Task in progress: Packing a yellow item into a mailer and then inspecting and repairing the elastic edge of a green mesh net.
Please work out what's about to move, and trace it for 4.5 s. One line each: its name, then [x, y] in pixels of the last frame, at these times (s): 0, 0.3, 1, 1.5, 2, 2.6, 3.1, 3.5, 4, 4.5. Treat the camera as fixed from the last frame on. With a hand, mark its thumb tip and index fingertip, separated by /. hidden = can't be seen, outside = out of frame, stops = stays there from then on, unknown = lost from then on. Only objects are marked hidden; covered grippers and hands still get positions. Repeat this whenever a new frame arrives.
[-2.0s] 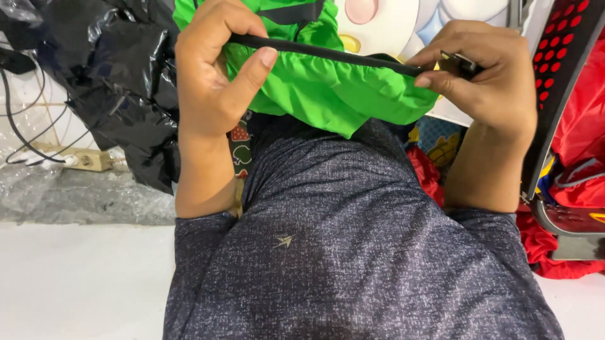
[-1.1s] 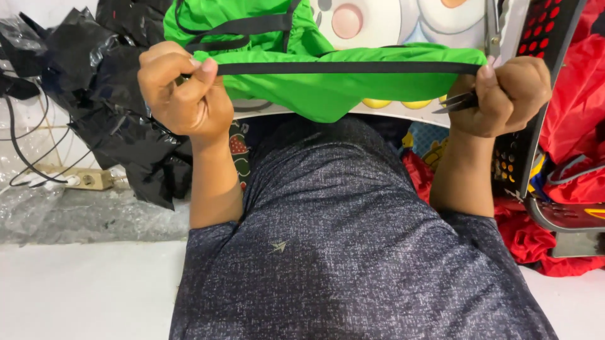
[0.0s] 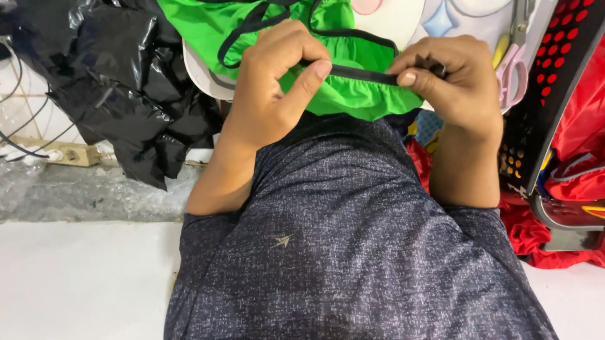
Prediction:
green fabric cover with black elastic edge: [326, 52] [315, 65] [318, 63] [316, 56] [326, 50] [323, 59] [390, 59] [350, 70] [359, 71] [345, 70]
black thread snips: [431, 66] [447, 64] [472, 64] [443, 84] [437, 99] [444, 104] [462, 72] [477, 47] [473, 41] [483, 44]
left hand: [329, 70]/[322, 76] [287, 74]/[282, 72] [270, 81]/[260, 78] [305, 78]/[294, 69] [336, 84]/[336, 83] [295, 71]/[289, 86] [278, 25]/[259, 18] [292, 49]/[288, 19] [335, 82]/[338, 76] [304, 93]/[312, 84]
right hand: [397, 79]/[396, 74] [413, 79]/[409, 73] [430, 83]/[434, 67] [413, 72]/[422, 64] [408, 63]/[426, 65] [435, 70]/[457, 73] [527, 36]/[522, 25] [448, 60]/[444, 55] [445, 54]/[444, 53] [452, 57]/[453, 53]

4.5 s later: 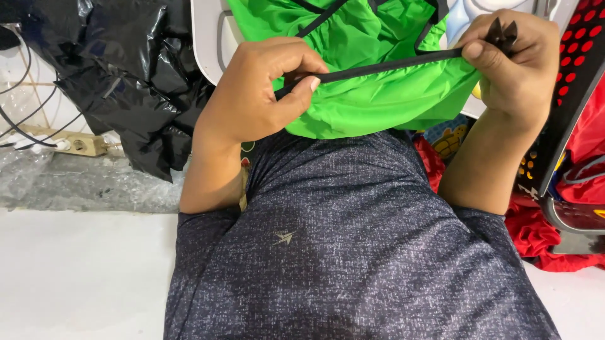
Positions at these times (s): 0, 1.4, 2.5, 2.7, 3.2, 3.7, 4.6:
green fabric cover with black elastic edge: [354, 61] [355, 29] [379, 44] [378, 43] [385, 43] [367, 49] [365, 55]
black thread snips: [501, 36] [460, 62] [490, 101] [487, 104] [496, 110] [429, 93] [462, 76]
left hand: [311, 86]/[321, 77] [328, 33]/[334, 42] [275, 25]/[277, 50] [276, 28]/[279, 55] [269, 35]/[278, 62] [331, 80]/[352, 33] [332, 73]/[342, 79]
right hand: [467, 49]/[468, 46] [444, 31]/[462, 40] [505, 52]/[505, 68] [505, 53]/[503, 71] [512, 57]/[511, 75] [419, 71]/[429, 64] [431, 85]/[434, 76]

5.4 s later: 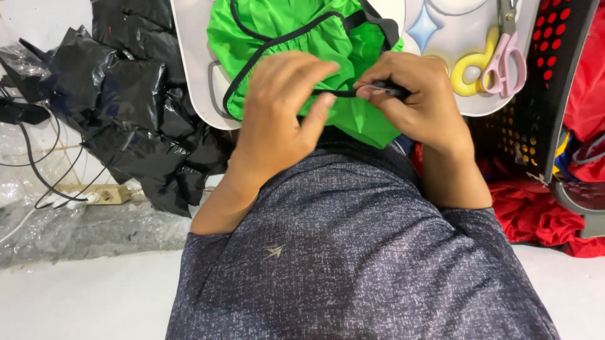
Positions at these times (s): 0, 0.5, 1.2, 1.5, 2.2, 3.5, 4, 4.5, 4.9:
green fabric cover with black elastic edge: [317, 47] [305, 63] [298, 65] [302, 66] [308, 67] [344, 76] [336, 77] [331, 78] [348, 75]
black thread snips: [388, 90] [386, 80] [355, 93] [395, 76] [381, 79] [433, 130] [411, 100] [405, 88] [395, 90]
left hand: [331, 99]/[334, 70] [331, 106]/[341, 96] [320, 109]/[336, 87] [319, 109]/[331, 91] [316, 106]/[321, 99] [307, 96]/[308, 113] [308, 97]/[298, 98] [293, 85]/[292, 91] [338, 94]/[335, 66]
right hand: [369, 94]/[365, 85] [360, 87]/[359, 73] [352, 102]/[356, 77] [385, 84]/[391, 65] [356, 94]/[356, 81] [428, 89]/[446, 103] [376, 92]/[394, 87] [383, 99]/[377, 94] [374, 99]/[365, 91]

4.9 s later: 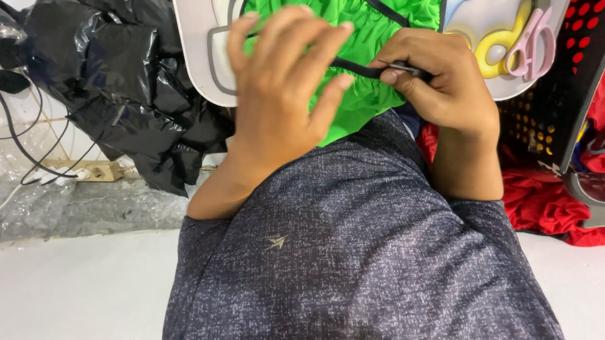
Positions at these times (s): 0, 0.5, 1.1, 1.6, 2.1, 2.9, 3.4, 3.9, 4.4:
green fabric cover with black elastic edge: [359, 52] [343, 42] [330, 36] [330, 31] [332, 29] [336, 28] [324, 24] stops
black thread snips: [411, 70] [410, 73] [372, 98] [382, 120] [381, 66] [375, 68] [364, 132] [373, 61] [366, 65]
left hand: [348, 73]/[347, 40] [338, 86]/[341, 81] [353, 82]/[355, 58] [346, 75]/[334, 58] [339, 71]/[328, 50] [347, 74]/[334, 55] [343, 71]/[330, 49] [338, 67]/[323, 51] [340, 72]/[323, 61]
right hand: [386, 80]/[377, 71] [384, 97]/[385, 71] [366, 73]/[382, 67] [358, 91]/[366, 85] [373, 78]/[391, 53] [370, 78]/[385, 58] [362, 148]/[347, 119] [370, 78]/[383, 51] [361, 79]/[374, 54]

